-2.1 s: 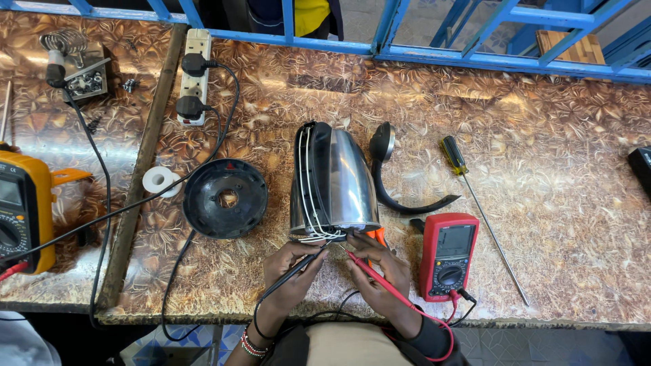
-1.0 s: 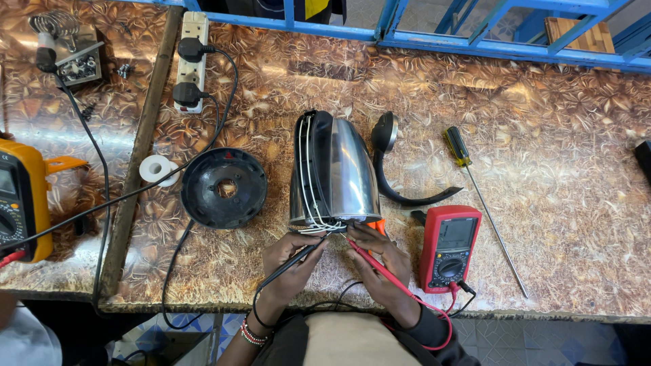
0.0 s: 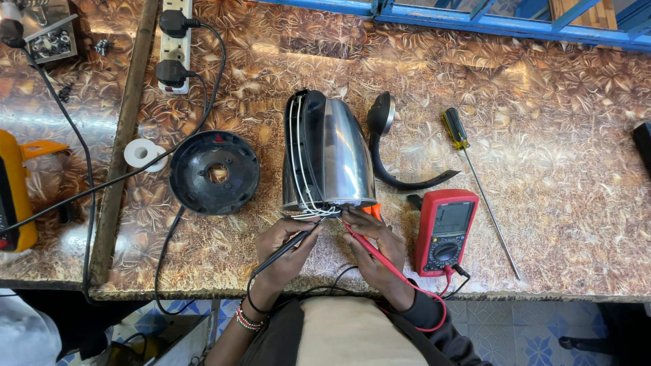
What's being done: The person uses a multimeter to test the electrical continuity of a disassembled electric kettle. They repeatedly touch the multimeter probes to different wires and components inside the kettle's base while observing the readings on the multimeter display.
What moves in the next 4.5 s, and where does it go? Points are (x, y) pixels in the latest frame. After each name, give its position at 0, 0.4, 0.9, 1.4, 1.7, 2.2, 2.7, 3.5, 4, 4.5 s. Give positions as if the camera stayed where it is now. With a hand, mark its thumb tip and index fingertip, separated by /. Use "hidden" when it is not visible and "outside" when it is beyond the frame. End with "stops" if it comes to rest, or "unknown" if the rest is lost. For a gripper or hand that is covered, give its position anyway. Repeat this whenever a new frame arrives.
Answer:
stainless steel electric kettle: (329, 154) (329, 154) (329, 154) (329, 154) (329, 154) (329, 154) (327, 156) (339, 164) stops
red multimeter probe: (373, 249) (373, 249) (375, 249) (375, 249) (374, 248) (375, 248) (398, 255) (427, 252) (448, 269) (410, 152)
left hand: (319, 229)/(311, 226) (319, 229)/(312, 225) (321, 227)/(314, 224) (322, 228)/(314, 225) (320, 229)/(313, 226) (320, 228)/(313, 225) (319, 229)/(314, 227) (326, 240)/(317, 233) (327, 242)/(319, 236) (330, 244)/(321, 237)
right hand: (344, 235)/(352, 229) (344, 235)/(352, 230) (347, 234)/(353, 228) (347, 234)/(354, 228) (347, 234)/(354, 228) (346, 233)/(354, 228) (364, 233)/(352, 223) (383, 233)/(360, 231) (399, 261)/(376, 260) (380, 139)/(375, 105)

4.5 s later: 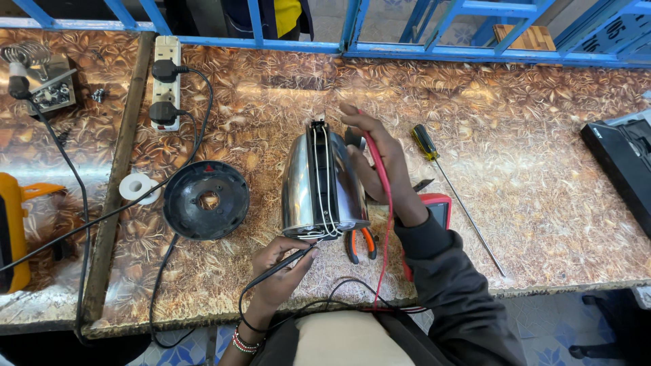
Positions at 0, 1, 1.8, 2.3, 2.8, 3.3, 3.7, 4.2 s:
red multimeter probe: (376, 157) (333, 151) (367, 187) (409, 266) (380, 267) (367, 266) (369, 263) (371, 261)
right hand: (349, 147)/(343, 121) (310, 143)/(306, 118) (347, 167)/(346, 148) (390, 251)/(375, 240) (356, 261)/(365, 255) (336, 256)/(346, 251) (340, 252)/(351, 249) (347, 252)/(358, 246)

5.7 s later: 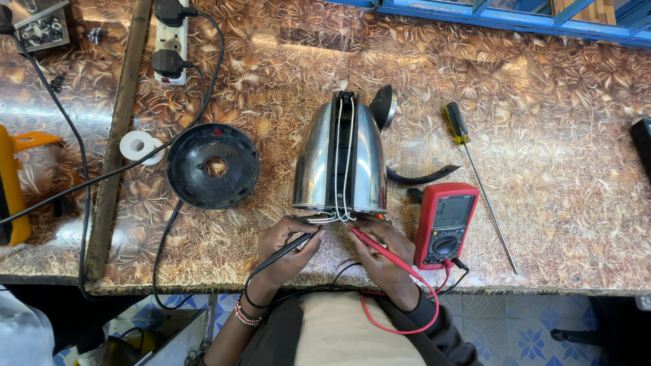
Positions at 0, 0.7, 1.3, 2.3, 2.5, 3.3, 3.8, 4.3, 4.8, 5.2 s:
red multimeter probe: (382, 250) (433, 233) (380, 152) (354, 131) (353, 131) (379, 199) (425, 273) (381, 264) (381, 261) (380, 258)
right hand: (351, 235)/(361, 232) (415, 198)/(402, 181) (362, 142)/(355, 97) (330, 118)/(333, 83) (328, 119)/(328, 84) (361, 179)/(374, 147) (410, 260)/(390, 233) (350, 247)/(356, 242) stops

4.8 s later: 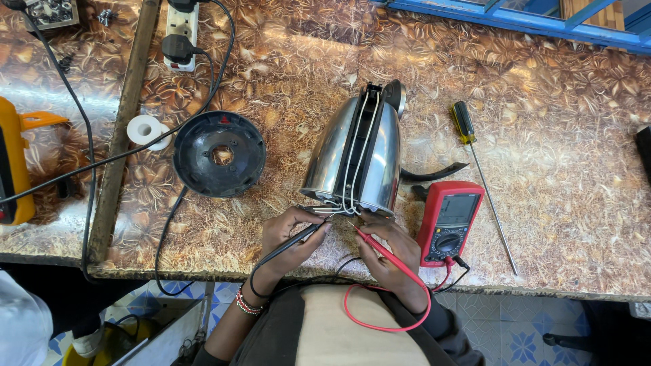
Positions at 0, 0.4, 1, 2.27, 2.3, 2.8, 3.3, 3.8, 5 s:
red multimeter probe: (387, 254) (386, 251) (383, 249) (382, 242) (382, 242) (384, 238) (386, 238) stops
right hand: (359, 236)/(362, 231) (354, 235)/(360, 230) (353, 231)/(357, 227) (354, 232)/(358, 222) (354, 232)/(358, 222) (357, 228)/(361, 219) stops

